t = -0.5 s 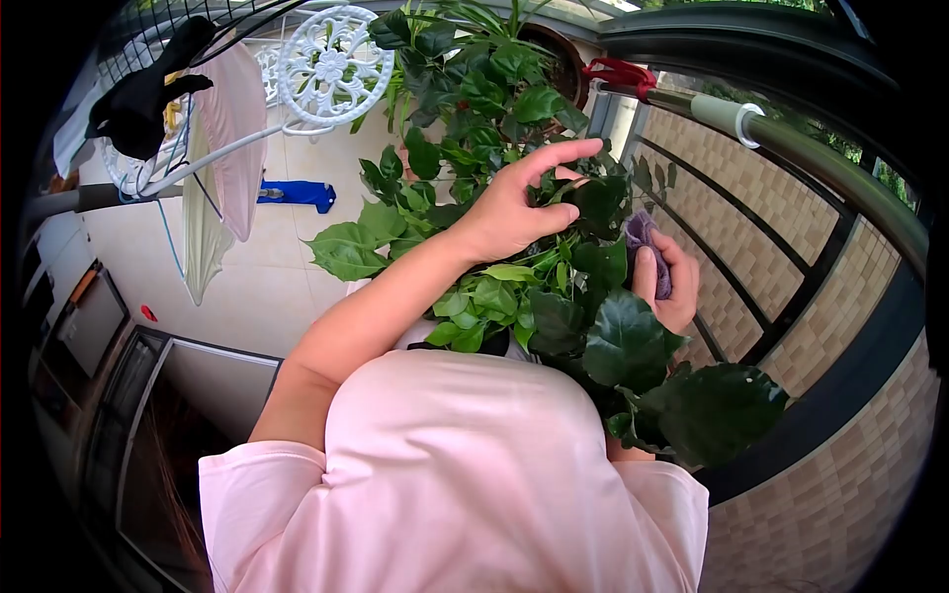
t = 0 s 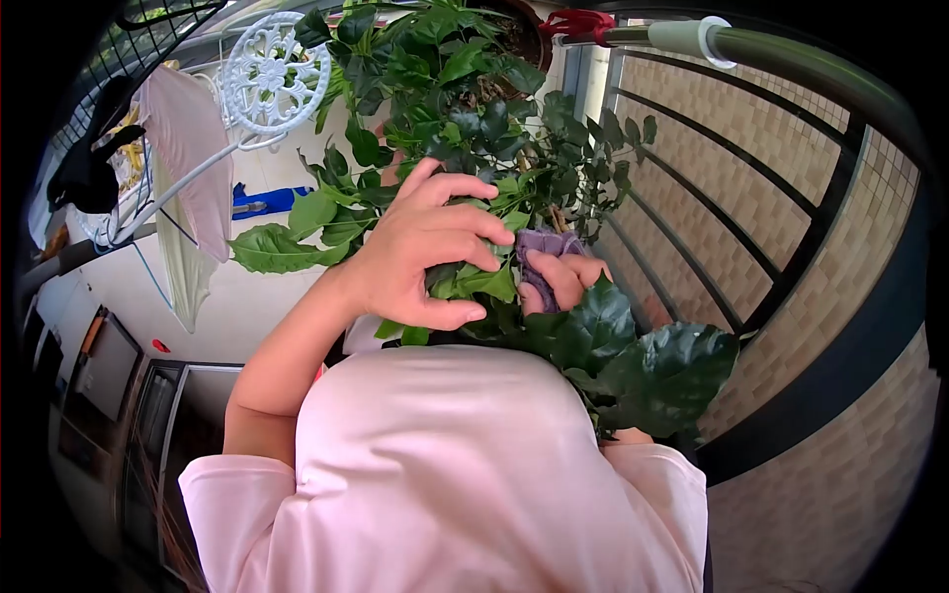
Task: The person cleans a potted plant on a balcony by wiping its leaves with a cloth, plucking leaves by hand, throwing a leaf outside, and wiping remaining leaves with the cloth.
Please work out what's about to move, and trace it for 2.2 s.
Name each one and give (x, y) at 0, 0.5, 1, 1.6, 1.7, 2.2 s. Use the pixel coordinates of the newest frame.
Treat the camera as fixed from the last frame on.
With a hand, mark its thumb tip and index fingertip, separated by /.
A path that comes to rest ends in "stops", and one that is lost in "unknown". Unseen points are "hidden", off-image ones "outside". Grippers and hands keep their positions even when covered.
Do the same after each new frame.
purple cloth: (544, 258) (543, 259) (478, 226) (527, 252) (530, 261) (566, 192)
left hand: (471, 305)/(480, 266) (449, 292)/(469, 272) (424, 264)/(441, 212) (538, 222)/(531, 192) (528, 231)/(526, 202) (514, 261)/(537, 220)
right hand: (528, 288)/(536, 254) (526, 284)/(537, 257) (477, 280)/(465, 243) (489, 290)/(473, 256) (503, 309)/(491, 271) (565, 211)/(571, 183)

